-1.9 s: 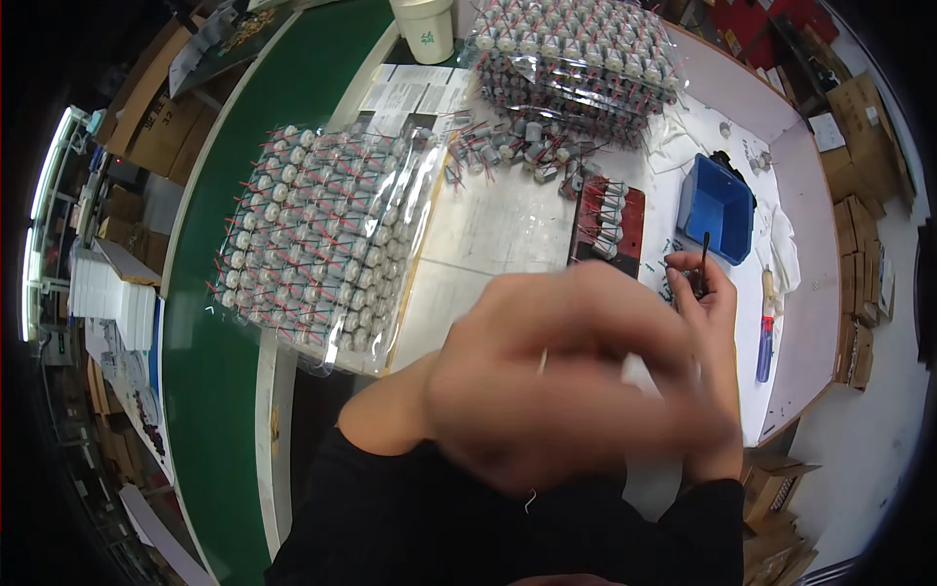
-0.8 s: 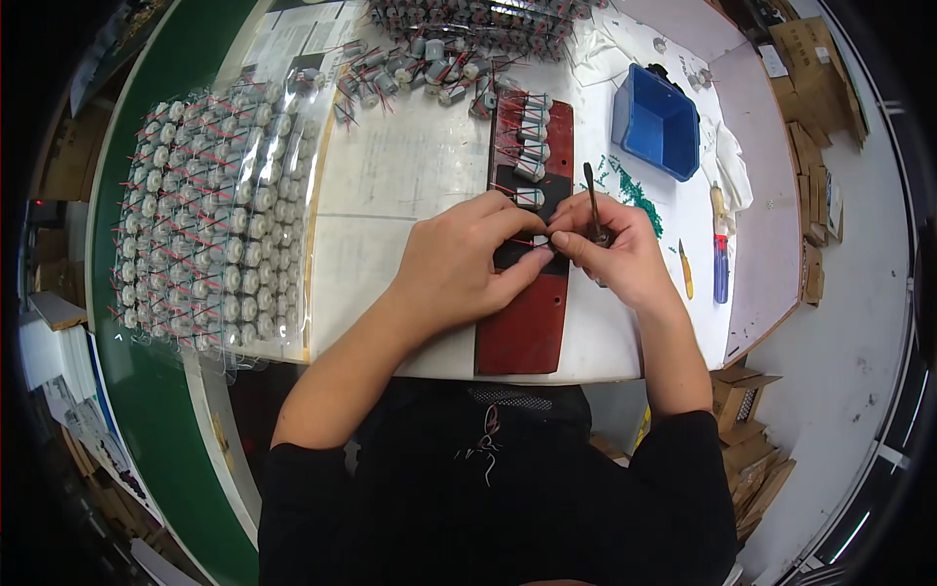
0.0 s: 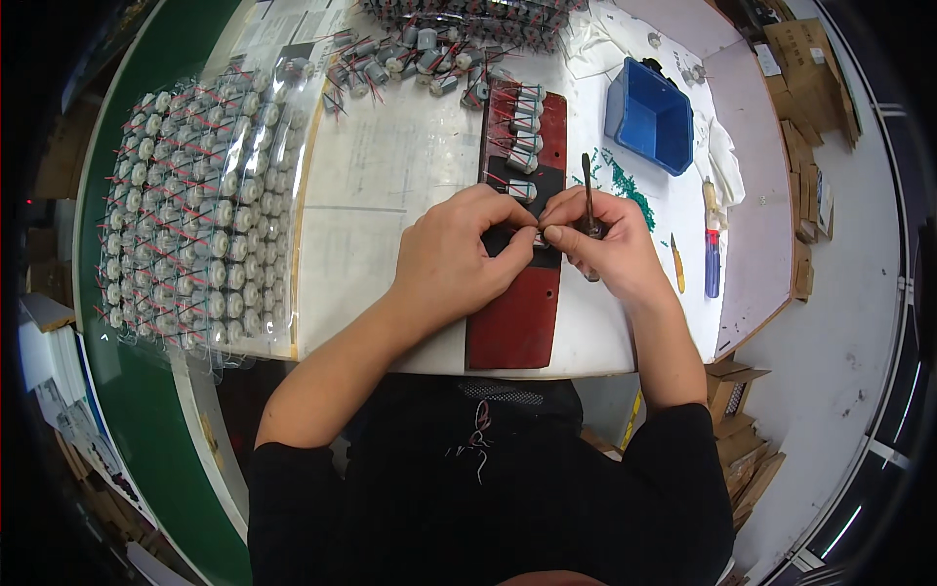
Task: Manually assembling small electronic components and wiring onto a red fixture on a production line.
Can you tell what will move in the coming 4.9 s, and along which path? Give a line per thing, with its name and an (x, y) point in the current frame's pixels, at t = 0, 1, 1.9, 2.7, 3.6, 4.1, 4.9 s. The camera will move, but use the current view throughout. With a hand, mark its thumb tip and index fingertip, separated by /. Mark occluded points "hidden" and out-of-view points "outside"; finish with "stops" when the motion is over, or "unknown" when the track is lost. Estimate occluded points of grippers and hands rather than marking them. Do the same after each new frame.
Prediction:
dark-handled flat screwdriver: (589, 205) (591, 207) (587, 214) (601, 210) (585, 204) (584, 206) (569, 224)
left hand: (527, 235)/(523, 231) (524, 235)/(520, 227) (529, 235)/(525, 229) (537, 238)/(537, 227) (532, 234)/(526, 230) (548, 244)/(541, 226) (546, 249)/(542, 231)
right hand: (546, 236)/(550, 230) (553, 235)/(555, 230) (554, 235)/(558, 228) (559, 217)/(550, 211) (547, 232)/(550, 224) (546, 236)/(554, 232) (557, 230)/(587, 247)

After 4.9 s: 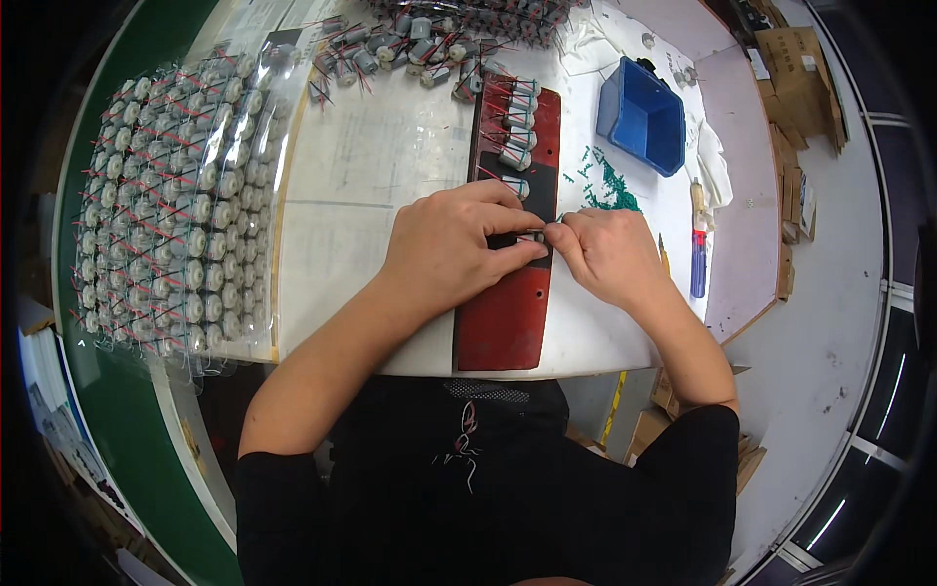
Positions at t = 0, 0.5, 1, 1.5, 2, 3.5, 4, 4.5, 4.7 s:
dark-handled flat screwdriver: (558, 223) (554, 221) (553, 220) (574, 199) (602, 195) (620, 190) (570, 213) stops
small grey motor with wires: (531, 237) (529, 237) (530, 235) (519, 208) stops
left hand: (535, 248)/(531, 230) (534, 247)/(531, 227) (530, 249)/(528, 225) (512, 221)/(512, 194) (459, 129)/(475, 84) (508, 243)/(509, 212) (511, 261)/(513, 228) stops
right hand: (546, 228)/(574, 246) (540, 228)/(573, 252) (545, 232)/(568, 247) (565, 218)/(570, 207) (588, 196)/(595, 193) (583, 191)/(577, 185) (534, 244)/(532, 221) (532, 246)/(534, 237) (530, 246)/(533, 238)

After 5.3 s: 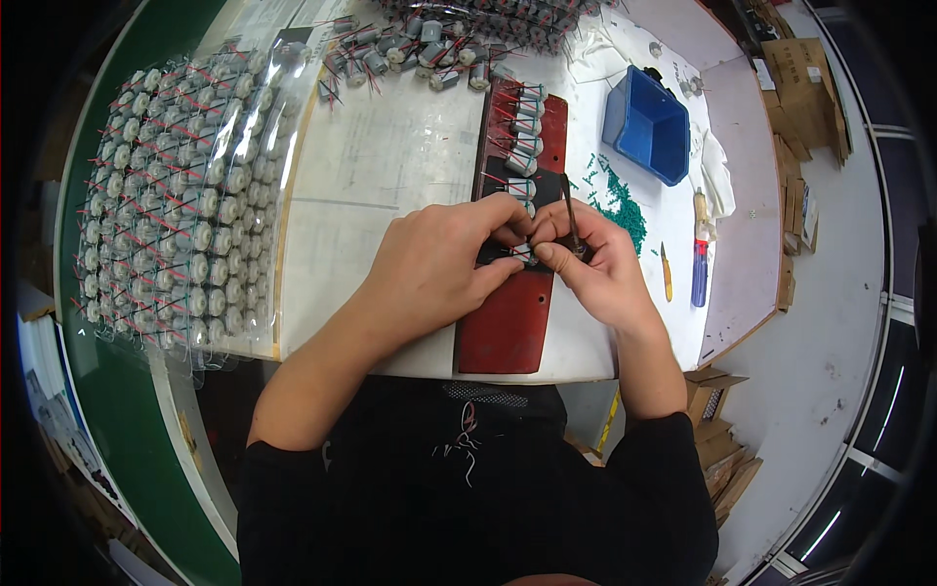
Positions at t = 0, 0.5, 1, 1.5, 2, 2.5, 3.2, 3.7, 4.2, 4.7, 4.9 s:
dark-handled flat screwdriver: (571, 220) (600, 223) (598, 226) (575, 219) (572, 219) (571, 221) (574, 229) (564, 263) (547, 249) (560, 252) (549, 262)
left hand: (513, 264)/(512, 232) (526, 261)/(528, 235) (526, 250)/(531, 240) (519, 253)/(513, 246) (516, 253)/(513, 245) (513, 257)/(507, 243) (529, 271)/(523, 237) (529, 266)/(528, 247) stops
right hand: (534, 250)/(533, 227) (550, 248)/(551, 236) (560, 239)/(554, 227) (541, 251)/(545, 247) (537, 251)/(542, 242) (534, 250)/(537, 241) (532, 254)/(539, 244) (569, 255)/(586, 265) (538, 249)/(567, 258) (557, 251)/(578, 271) (551, 258)/(579, 274)

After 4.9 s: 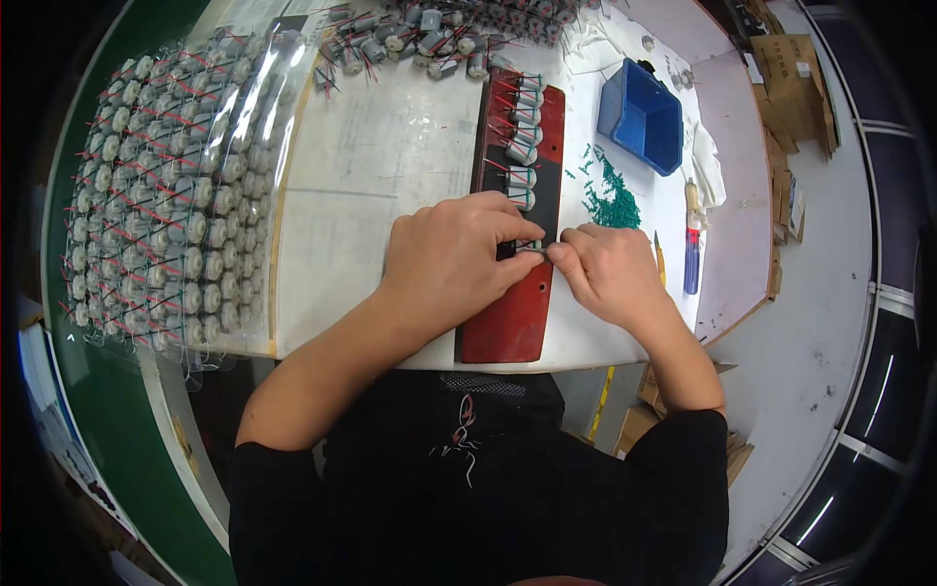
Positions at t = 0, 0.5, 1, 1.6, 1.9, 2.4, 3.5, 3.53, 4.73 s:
dark-handled flat screwdriver: (548, 251) (544, 249) (546, 243) (546, 245) (546, 243) (677, 202) (616, 177) (614, 177) (626, 177)
small grey motor with wires: (529, 246) (529, 245) (530, 246) (529, 249) (529, 247) (564, 275) hidden hidden (522, 218)
left hand: (531, 257)/(525, 235) (531, 254)/(527, 233) (532, 257)/(527, 234) (532, 256)/(530, 235) (532, 259)/(528, 237) (541, 287)/(562, 239) (508, 233)/(509, 222) (507, 230)/(508, 220) (387, 143)/(377, 111)
right hand: (550, 247)/(577, 263) (548, 247)/(576, 260) (541, 243)/(571, 251) (540, 244)/(570, 254) (537, 248)/(568, 257) (696, 187)/(625, 225) (595, 176)/(599, 192) (595, 178)/(600, 192) (607, 184)/(612, 179)

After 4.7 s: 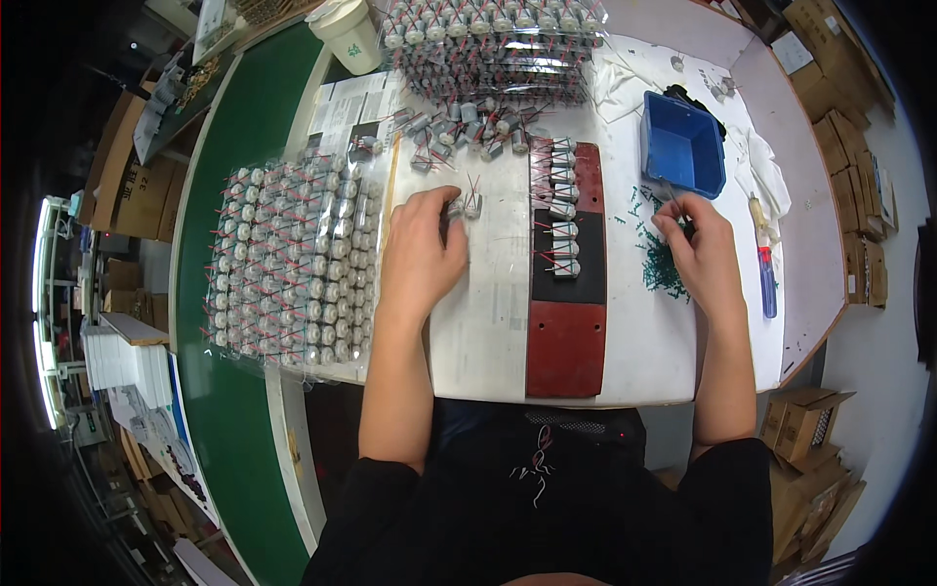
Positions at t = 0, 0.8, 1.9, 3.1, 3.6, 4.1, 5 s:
dark-handled flat screwdriver: (678, 209) (661, 246) (617, 275) (625, 285) (609, 304) (611, 302) hidden
small grey motor with wires: (452, 208) (572, 314) (576, 312) (579, 316) (586, 312) stops
left hand: (462, 219)/(450, 194) (565, 321)/(574, 303) (563, 323)/(562, 303) (582, 322)/(581, 298) stops
right hand: (661, 221)/(666, 215) (616, 267)/(613, 258) (592, 307)/(592, 301) (603, 304)/(616, 304) (603, 309)/(637, 307) stops

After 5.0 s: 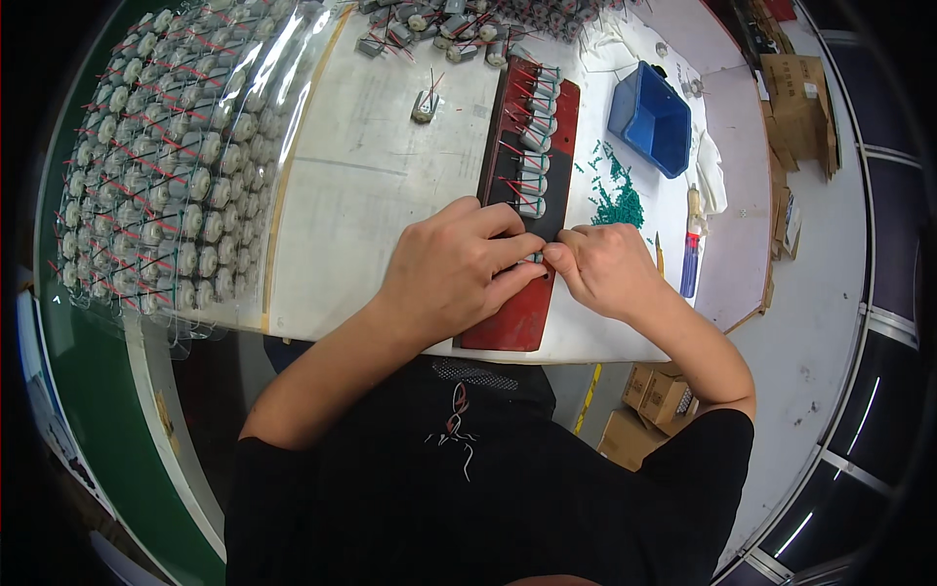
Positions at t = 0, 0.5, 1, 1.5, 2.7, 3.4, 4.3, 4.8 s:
dark-handled flat screwdriver: hidden hidden hidden hidden (634, 285) (618, 279) (615, 224) (586, 228)
tiny green plastic clip: hidden hidden hidden hidden (560, 256) (556, 290) (562, 249) hidden
left hand: (531, 273)/(529, 249) (530, 272)/(530, 249) (530, 272)/(532, 247) (531, 270)/(529, 250) (541, 274)/(542, 248) (552, 292)/(538, 272) (528, 271)/(530, 235) (519, 271)/(519, 236)
right hand: (537, 253)/(568, 260) (538, 260)/(566, 266) (540, 252)/(566, 264) (547, 248)/(570, 261) (563, 254)/(572, 237) (548, 293)/(559, 279) (570, 247)/(571, 239) (540, 259)/(549, 250)

